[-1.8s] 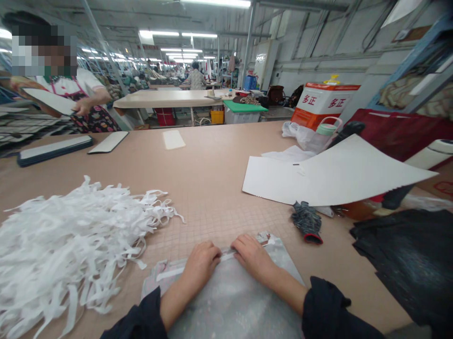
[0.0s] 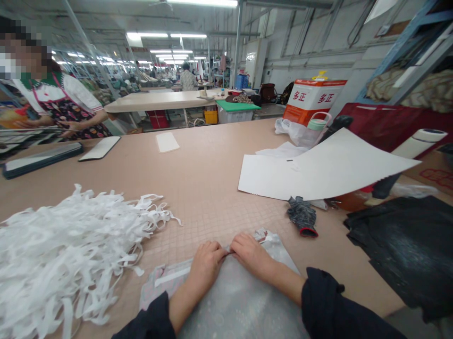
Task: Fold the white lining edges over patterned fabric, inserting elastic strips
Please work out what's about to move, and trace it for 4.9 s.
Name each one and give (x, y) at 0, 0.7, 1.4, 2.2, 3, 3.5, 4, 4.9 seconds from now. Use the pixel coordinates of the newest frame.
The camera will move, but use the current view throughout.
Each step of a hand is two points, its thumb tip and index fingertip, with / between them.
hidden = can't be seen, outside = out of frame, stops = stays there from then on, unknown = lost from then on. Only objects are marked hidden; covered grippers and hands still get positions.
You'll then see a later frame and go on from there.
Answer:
patterned fabric piece with white lining: (228, 297) (234, 293) (233, 294) (234, 294) (230, 296) (222, 302) (216, 307) (213, 314)
left hand: (224, 256)/(229, 257) (218, 258)/(222, 261) (235, 252)/(237, 254) (232, 256)/(235, 257) (210, 264)/(216, 266) (204, 265)/(206, 264) (197, 269)/(200, 271) (179, 286)/(186, 279)
right hand: (234, 250)/(234, 254) (262, 249)/(256, 246) (248, 246)/(246, 249) (255, 252)/(249, 249) (250, 252)/(246, 255) (225, 255)/(226, 259) (214, 260)/(214, 264) (212, 277)/(209, 276)

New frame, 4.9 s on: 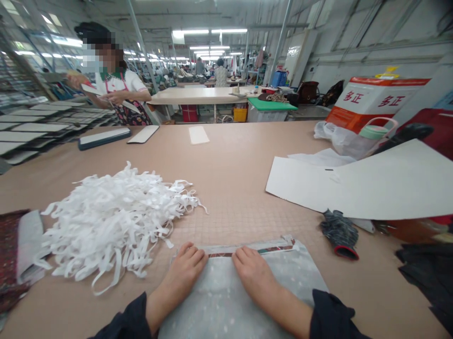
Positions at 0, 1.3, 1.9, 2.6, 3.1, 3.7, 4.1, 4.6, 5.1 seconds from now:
patterned fabric piece with white lining: (234, 297) (231, 296) (234, 293) (232, 289) (237, 288) (248, 297) (235, 296) (232, 294) (229, 292)
left hand: (205, 263)/(211, 259) (179, 269)/(185, 267) (179, 268)/(184, 266) (176, 272)/(190, 258) (259, 275)/(263, 256) (238, 278)/(246, 267) (174, 278)/(179, 269) (176, 269)/(174, 258) (173, 266)/(171, 255)
right hand: (234, 264)/(231, 263) (193, 264)/(185, 264) (189, 267)/(183, 263) (258, 265)/(245, 253) (272, 265)/(260, 251) (269, 253)/(261, 259) (201, 259)/(199, 260) (199, 264)/(196, 267) (187, 256)/(181, 263)

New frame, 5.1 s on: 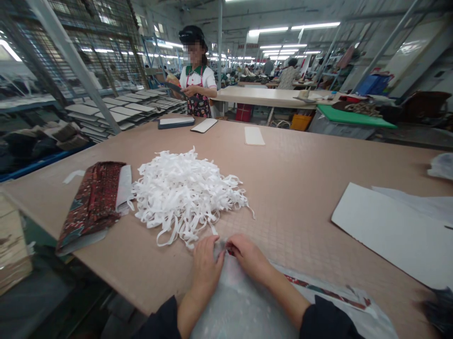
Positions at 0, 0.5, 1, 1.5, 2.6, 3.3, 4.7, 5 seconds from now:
patterned fabric piece with white lining: (276, 307) (275, 309) (275, 308) (273, 308) (279, 312) (295, 325) outside hidden
left hand: (220, 249)/(219, 239) (223, 258)/(228, 255) (223, 258)/(229, 250) (223, 258)/(230, 251) (225, 252)/(232, 248) (252, 272)/(260, 273) outside unknown
right hand: (234, 247)/(227, 251) (230, 243)/(226, 248) (230, 243)/(227, 243) (230, 242)/(228, 242) (354, 310)/(332, 296) (380, 338)/(364, 337) unknown

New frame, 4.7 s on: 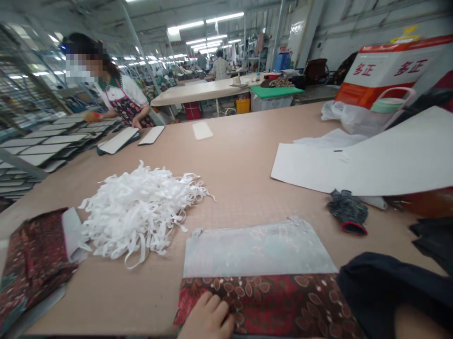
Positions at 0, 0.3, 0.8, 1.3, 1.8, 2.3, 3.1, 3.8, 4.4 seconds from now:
patterned fabric piece with white lining: (265, 303) hidden hidden hidden hidden hidden hidden (219, 266) (219, 266)
white elastic strip: hidden hidden hidden hidden (209, 195) (274, 191) (248, 212) (242, 217) (243, 230)
small tangle of white elastic strips: hidden hidden hidden hidden (191, 193) (220, 193) (207, 181) stops

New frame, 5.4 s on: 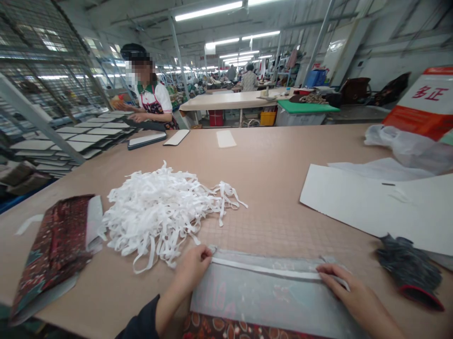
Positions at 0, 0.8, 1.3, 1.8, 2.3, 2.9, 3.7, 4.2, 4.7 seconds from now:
white elastic strip: (265, 270) (264, 264) (266, 264) (267, 263) (268, 262) (260, 259) (269, 259) (272, 261) (268, 259)
left hand: (209, 259)/(211, 260) (206, 260)/(211, 258) (210, 263)/(215, 262) (216, 269)/(231, 260) (230, 270)/(249, 259) (271, 274)/(282, 266) (298, 279)/(298, 280) (304, 277)/(311, 267) (306, 279)/(311, 270)
right hand: (321, 276)/(318, 273) (318, 272)/(315, 269) (319, 272)/(316, 269) (318, 270)/(315, 269) (320, 270)/(314, 269) (320, 269)/(313, 269) (337, 271)/(330, 267) (352, 274)/(340, 266) (339, 271)/(329, 270)

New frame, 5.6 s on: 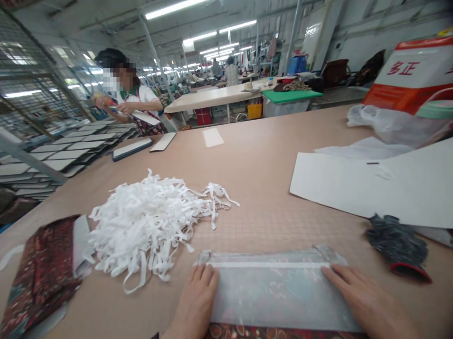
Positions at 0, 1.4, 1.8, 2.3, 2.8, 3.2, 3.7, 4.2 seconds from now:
patterned fabric piece with white lining: (273, 292) (293, 274) (290, 272) (286, 272) (287, 272) (285, 274) (285, 275) (300, 286)
left hand: (206, 285)/(219, 271) (333, 257)/(330, 258) (328, 263)/(334, 259) (328, 263)/(334, 258) (327, 263)/(334, 255) (329, 263)/(333, 257) (319, 258)/(319, 259) (300, 262)/(301, 264)
right hand: (352, 289)/(324, 274) (346, 260)/(339, 243) (338, 252)/(338, 254) (338, 251)/(336, 251) (334, 248)/(333, 248) (333, 245)/(333, 245) (338, 261)/(322, 256) (337, 270)/(323, 258)

